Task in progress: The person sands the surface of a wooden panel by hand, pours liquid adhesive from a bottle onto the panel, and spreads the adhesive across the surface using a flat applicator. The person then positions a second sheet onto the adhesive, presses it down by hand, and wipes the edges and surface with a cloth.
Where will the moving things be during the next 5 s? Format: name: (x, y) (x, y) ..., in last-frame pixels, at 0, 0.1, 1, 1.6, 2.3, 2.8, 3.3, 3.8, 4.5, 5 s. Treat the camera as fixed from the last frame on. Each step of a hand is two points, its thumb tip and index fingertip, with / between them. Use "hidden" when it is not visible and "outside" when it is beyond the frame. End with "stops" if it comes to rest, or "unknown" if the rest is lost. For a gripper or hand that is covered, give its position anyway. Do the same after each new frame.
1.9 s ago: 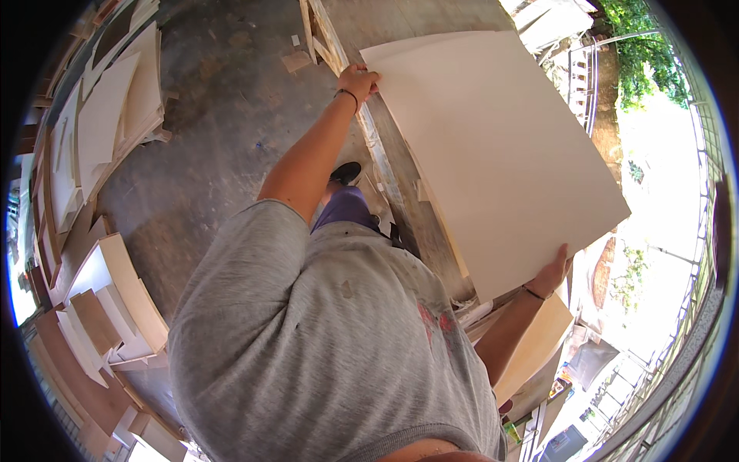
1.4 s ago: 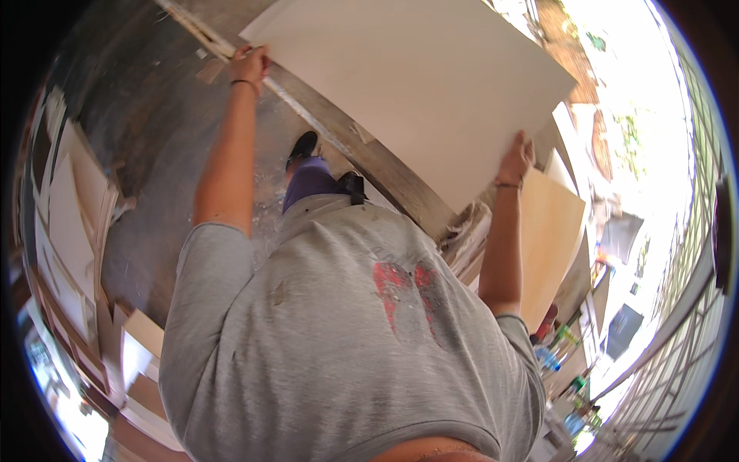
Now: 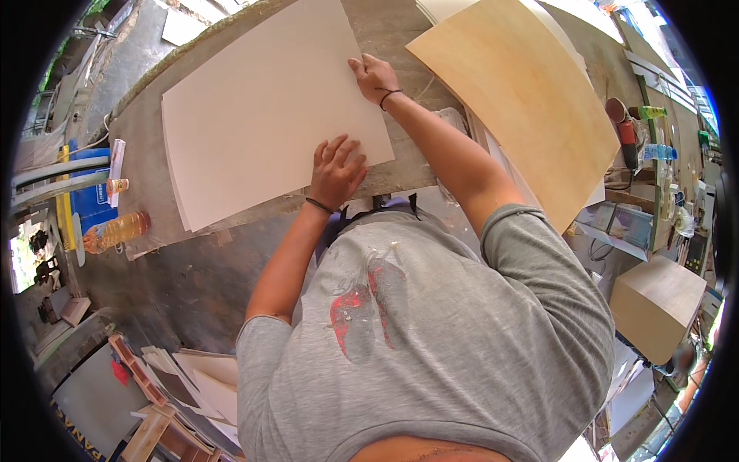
large off-white laminate sheet: (268, 115) (270, 115) (271, 110) (283, 113) (293, 116) (295, 116) (279, 119) (274, 120) (280, 119) (280, 110)
left hand: (365, 170)/(362, 157) (362, 170)/(360, 159) (363, 171)/(358, 155) (294, 26)/(284, 21) (322, 20)/(316, 24) (343, 15)/(332, 16) (335, 74)/(328, 51) (215, 185)/(191, 184) (211, 178)/(199, 194) (218, 179)/(201, 190)
right hand: (350, 60)/(362, 69) (351, 59)/(361, 69) (352, 59)/(362, 69) (354, 69)/(363, 59) (359, 77)/(364, 59) (358, 87)/(362, 67) (361, 84)/(369, 61) (322, 121)/(327, 87) (288, 83)/(312, 48) (186, 119)/(183, 96)

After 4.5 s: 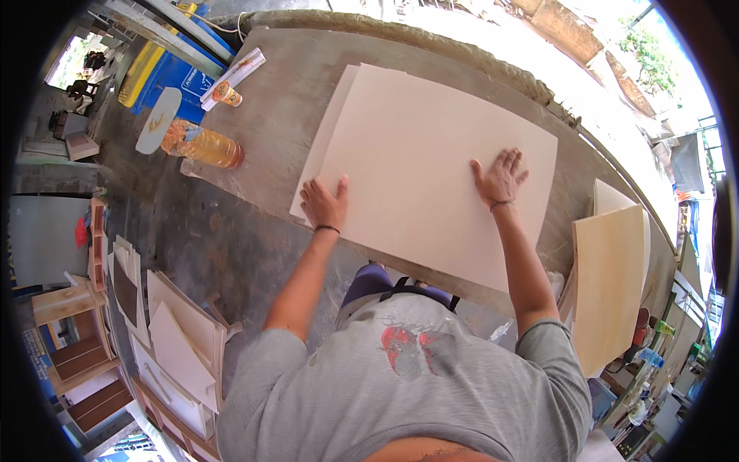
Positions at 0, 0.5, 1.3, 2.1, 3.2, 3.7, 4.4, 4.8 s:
large off-white laminate sheet: (430, 173) (437, 168) (434, 174) (426, 168) (417, 165) stops
white cloth-wrapped block: (555, 285) (555, 285) (555, 285) (549, 295) (561, 320) (526, 262) (495, 215) (508, 233)
left hand: (345, 181)/(319, 182) (355, 189)/(325, 181) (349, 185)/(329, 163) (315, 165)/(291, 147) (482, 299)/(505, 270) (519, 257)/(530, 252) (487, 198)/(498, 214) (481, 210)/(481, 224)
right hand: (472, 162)/(507, 149) (357, 102)/(368, 78) (526, 202)/(547, 203) (540, 303)/(557, 299) (570, 309)/(578, 308) (556, 284)/(546, 255) (526, 237)/(520, 216) (513, 233)/(520, 223)

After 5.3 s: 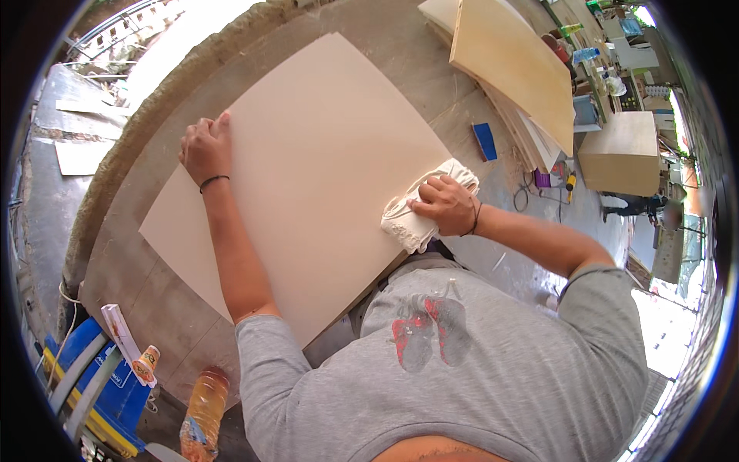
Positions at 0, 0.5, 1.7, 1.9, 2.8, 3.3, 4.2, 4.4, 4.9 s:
white cloth-wrapped block: (427, 206) (383, 145) (397, 162) (423, 203) (323, 144) (293, 101) (427, 202) (433, 202) (335, 280)
left hand: (224, 114)/(207, 126) (226, 121)/(211, 138) (225, 114)/(199, 130) (227, 112)/(201, 128) (212, 114)/(206, 125) (214, 114)/(201, 122) (184, 182)/(158, 195) (219, 264)/(190, 295) (209, 269)/(194, 292)
right hand: (429, 218)/(413, 207) (403, 161)/(377, 149) (406, 163)/(395, 149) (432, 212)/(423, 197) (346, 147)/(330, 134) (345, 90)/(306, 86) (455, 197)/(432, 212) (451, 195)/(431, 208) (353, 270)/(340, 286)

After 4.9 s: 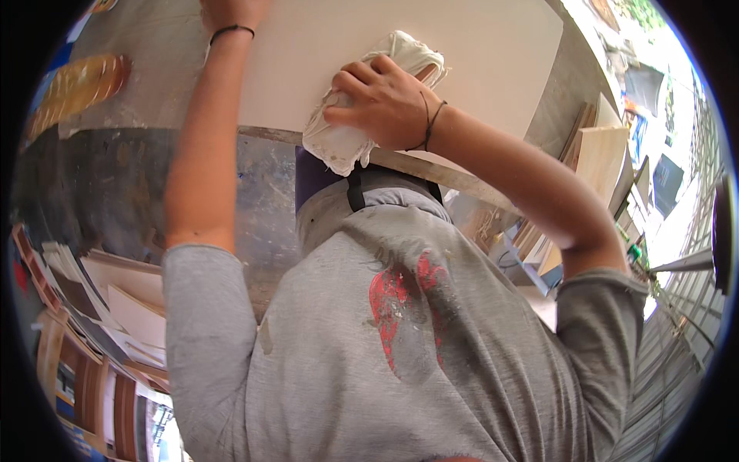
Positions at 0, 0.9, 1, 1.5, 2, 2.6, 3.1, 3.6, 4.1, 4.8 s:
white cloth-wrapped block: (372, 102) (274, 71) (277, 64) (403, 129) (286, 74) (440, 138) outside (481, 115) (522, 30) (451, 122)
left hand: outside outside outside outside outside outside outside outside/(264, 2) outside/(269, 4) outside
right hand: (372, 123)/(347, 119) (260, 84)/(227, 82) (266, 85)/(231, 82) (385, 140)/(367, 130) (261, 95)/(237, 86) (435, 146)/(428, 119) outside (488, 120)/(480, 87) (520, 39)/(522, 15) (447, 140)/(436, 103)

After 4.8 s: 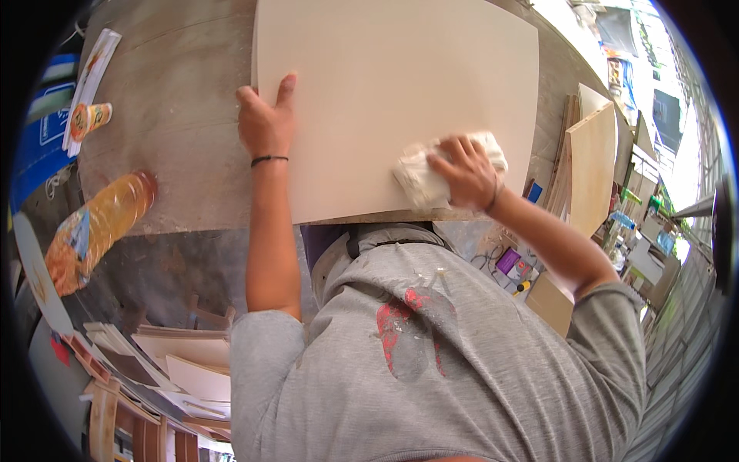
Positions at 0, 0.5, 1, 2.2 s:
white cloth-wrapped block: (448, 169) outside (425, 187) (346, 97)
left hand: (298, 76)/(260, 96) (291, 77)/(252, 92) (300, 153)/(259, 157) (310, 209)/(284, 185)
right hand: (449, 185)/(432, 157) outside (421, 197)/(406, 180) (353, 103)/(323, 83)

